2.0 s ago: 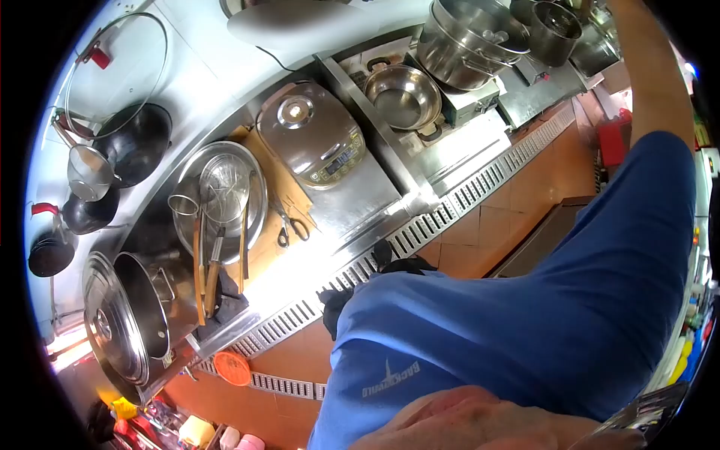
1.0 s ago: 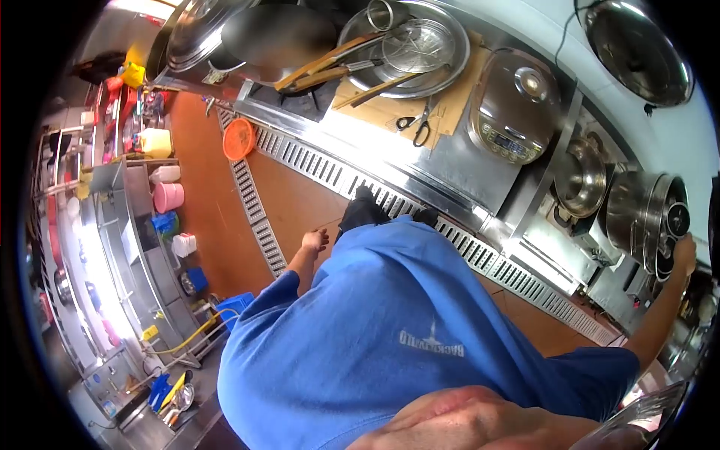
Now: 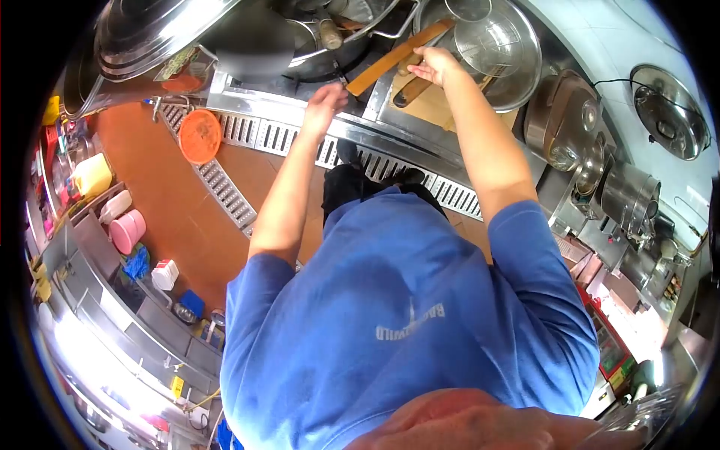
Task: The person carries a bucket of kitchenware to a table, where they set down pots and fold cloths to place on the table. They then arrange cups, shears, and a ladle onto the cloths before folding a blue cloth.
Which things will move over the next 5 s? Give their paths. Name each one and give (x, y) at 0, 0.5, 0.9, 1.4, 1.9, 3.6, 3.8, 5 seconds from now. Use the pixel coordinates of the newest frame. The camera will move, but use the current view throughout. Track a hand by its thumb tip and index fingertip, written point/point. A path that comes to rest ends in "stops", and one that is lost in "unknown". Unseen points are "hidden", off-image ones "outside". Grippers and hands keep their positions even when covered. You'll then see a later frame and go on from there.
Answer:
long wooden-handled ladle: (411, 45) (425, 49) (441, 42) (468, 67) (494, 91) (621, 215) (649, 237) (652, 259)
black-handled skimmer: (492, 83) (492, 83) (488, 82) (473, 105) hidden (650, 211) hidden hidden
steel-handled ladle: hidden hidden hidden hidden hidden (321, 13) (363, 40) (619, 262)
left hand: (337, 89)/(341, 89) (379, 84)/(382, 82) (412, 85)/(412, 86) (440, 132)/(434, 136) (447, 160)/(437, 153) (319, 20)/(323, 25) (320, 60)/(322, 59) (601, 289)/(612, 277)
right hand: (416, 50)/(415, 53) (437, 74)/(437, 74) (460, 114)/(458, 116) (440, 146)/(441, 142) (460, 122)/(451, 125) (589, 236)/(589, 231) (640, 237)/(636, 237) (649, 271)/(649, 261)

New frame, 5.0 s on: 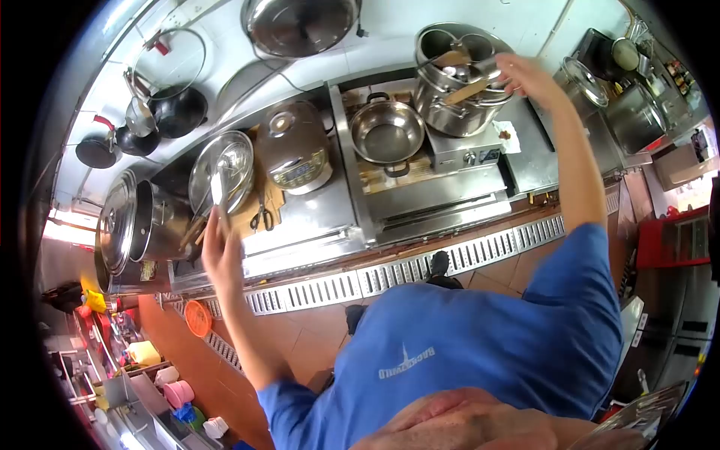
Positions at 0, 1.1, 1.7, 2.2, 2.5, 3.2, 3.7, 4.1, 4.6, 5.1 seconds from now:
long wooden-handled ladle: (452, 58) (452, 58) (466, 49) (488, 44) (512, 53) (676, 153) (700, 206) (697, 189) (708, 184) (700, 159)
black-handled skimmer: hidden hidden hidden hidden hidden (606, 129) (659, 173) (676, 192) (680, 166) (681, 148)
steel-handled ladle: (217, 189) (447, 82) (435, 81) (432, 79) (443, 89) (602, 156) (661, 208) (673, 208) (683, 184) (680, 159)
bunch of cylindrical noodle strainers: (467, 54) (467, 54) (480, 59) (483, 65) (498, 77) (640, 193) (677, 245) (686, 230) (695, 206) (693, 174)
steel pot of utensils: (461, 65) (461, 65) (465, 67) (463, 67) (480, 84) (624, 192) (666, 245) (678, 232) (688, 206) (687, 174)
large steel pot with dark interior: (452, 110) (452, 110) (462, 121) (460, 124) (473, 143) hidden hidden hidden hidden hidden
left hand: (234, 231)/(216, 209) (379, 85)/(391, 84) (462, 114)/(443, 111) (467, 106)/(449, 103) (469, 122)/(459, 112) (595, 166)/(589, 154) (656, 210)/(653, 205) (671, 204)/(672, 201) (681, 184)/(681, 184) (679, 162)/(678, 159)
right hand: (500, 65)/(497, 64) (505, 135)/(501, 140) (505, 49)/(497, 52) (496, 33)/(482, 44) (516, 56)/(505, 61) (647, 227)/(642, 220) (669, 283)/(666, 280) (679, 266)/(676, 265) (691, 230)/(690, 229) (694, 191)/(692, 188)

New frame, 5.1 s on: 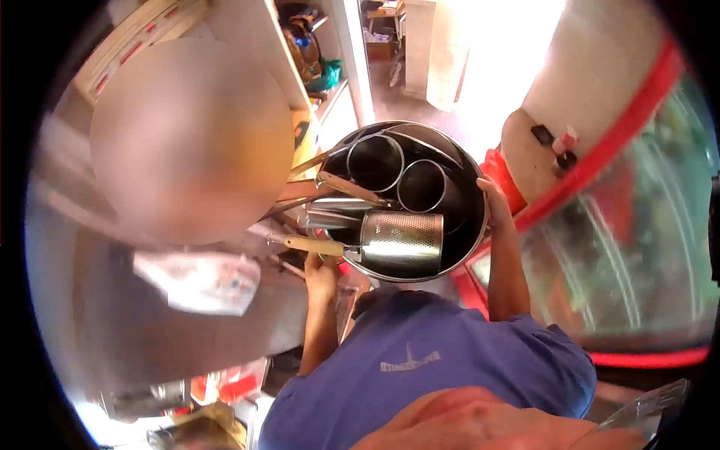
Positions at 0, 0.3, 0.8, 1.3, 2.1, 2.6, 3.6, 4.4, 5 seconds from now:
long wooden-handled ladle: (298, 193) (292, 105) (332, 61) (385, 34) (417, 48) (439, 78) (472, 110) (489, 104) (500, 101)
black-handled skimmer: (291, 207) (307, 117) (348, 70) (393, 55) (417, 62) (447, 86) (492, 129) hidden hidden
steel-handled ladle: (335, 214) (344, 129) (372, 82) (405, 70) (415, 79) (434, 105) (474, 137) (514, 115) (509, 117)
bunch of cylindrical noodle strainers: (403, 205) (398, 105) (410, 55) (437, 69) (422, 91) (426, 115) (462, 148) (529, 124) (530, 128)
steel pot of utensils: (402, 202) (396, 105) (405, 57) (434, 73) (422, 95) (428, 122) (466, 156) (528, 125) (532, 128)
large steel pot with dark interior: hidden hidden hidden hidden hidden hidden (452, 160) (521, 144) (524, 145)
left hand: (333, 252)/(328, 239) (345, 146)/(333, 139) (377, 87)/(365, 82) (391, 75)/(393, 68) (400, 79)/(404, 80) (422, 104)/(429, 106) (462, 136)/(468, 137) (507, 121)/(506, 121) (513, 126)/(512, 126)
right hand: (481, 181)/(469, 176) (456, 95)/(450, 95) (445, 53)/(439, 52) (478, 95)/(478, 95) (441, 124)/(446, 129) (424, 149)/(430, 155) (459, 186)/(463, 188) (554, 130)/(553, 130) (551, 122)/(549, 122)

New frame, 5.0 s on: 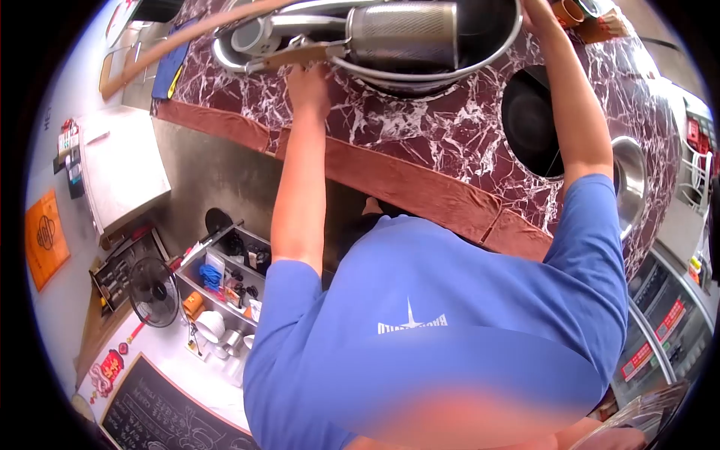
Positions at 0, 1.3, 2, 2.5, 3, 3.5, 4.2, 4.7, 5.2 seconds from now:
long wooden-handled ladle: (208, 27) hidden (611, 97) (598, 89) (484, 27) stops
steel-handled ladle: (298, 28) hidden (567, 62) (548, 63) hidden hidden hidden hidden hidden
bunch of cylindrical noodle strainers: (405, 34) (589, 118) (579, 131) (561, 127) (550, 122) stops
steel pot of utensils: (416, 28) (587, 120) (579, 132) (563, 123) (548, 123) stops
large steel pot with dark interior: (405, 81) (411, 42) stops
brown cloth: (388, 182) (388, 182) (388, 182) (388, 182) (388, 182) (370, 157) (365, 177) (353, 180) (340, 183)
left hand: (320, 61)/(322, 56) (519, 35)/(529, 37) (534, 50)/(536, 53) (519, 60)/(524, 59) (346, 199)/(350, 202) (345, 171)/(346, 160) (281, 175)/(281, 164) unknown
right hand: outside (638, 181)/(637, 173) (594, 197)/(595, 200) (574, 185)/(575, 188) (392, 159)/(393, 157) (346, 153)/(351, 150) (391, 113)/(382, 107) unknown

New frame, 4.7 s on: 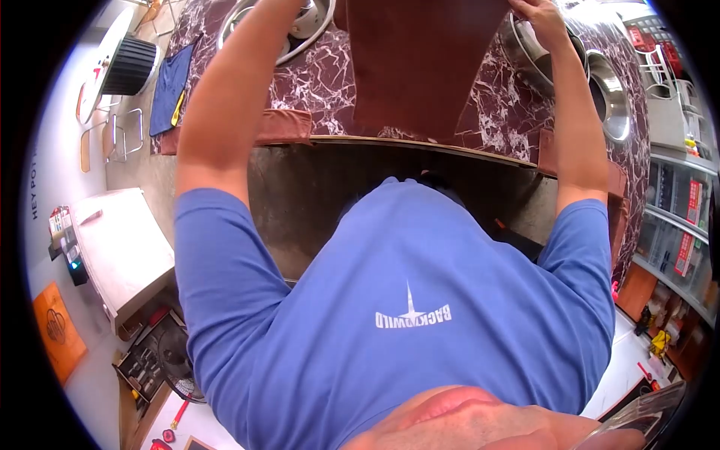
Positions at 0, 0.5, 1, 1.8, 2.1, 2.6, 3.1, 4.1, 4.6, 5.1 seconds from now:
brown cloth: (428, 125) (418, 127) (405, 130) (402, 127) (406, 105) stops
brown cloth: (276, 127) (276, 127) (276, 127) (276, 127) (276, 127) (276, 127) (276, 127) (166, 150) (106, 166) (146, 97)

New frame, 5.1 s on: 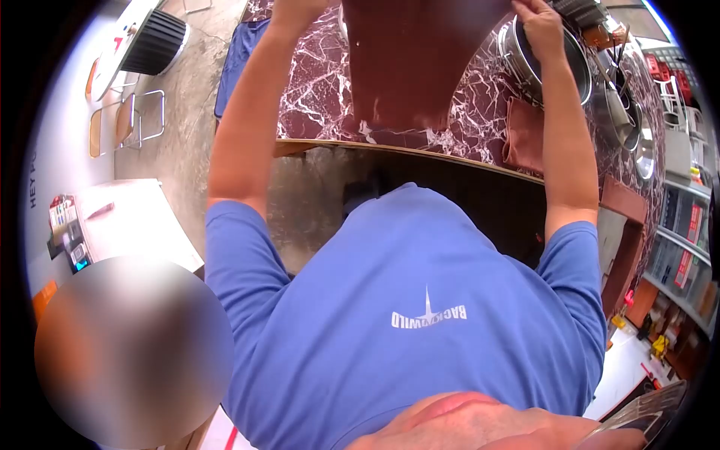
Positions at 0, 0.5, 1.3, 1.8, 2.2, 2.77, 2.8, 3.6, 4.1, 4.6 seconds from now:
brown cloth: (411, 62) (412, 74) (407, 113) (405, 106) stops
small steel cup: (446, 14) (446, 14) (446, 14) (446, 14) (446, 14) (524, 4) (537, 5) (609, 91) (601, 69) (593, 58)
left hand: outside (330, 91)/(336, 83) (362, 81)/(356, 72) (400, 109)/(390, 83) (398, 111)/(389, 85) (409, 137)/(392, 126) (411, 142)/(395, 132) (549, 89)/(549, 99) (560, 101)/(560, 101) (612, 123)/(602, 112)
right hand: (516, 3)/outside (535, 109)/(533, 99) (456, 78)/(461, 71) (419, 119)/(430, 95) (426, 96)/(438, 74) (529, 20)/(523, 15) (543, 23)/(539, 19) (611, 105)/(611, 102) (608, 77)/(604, 76) (602, 66)/(599, 64)

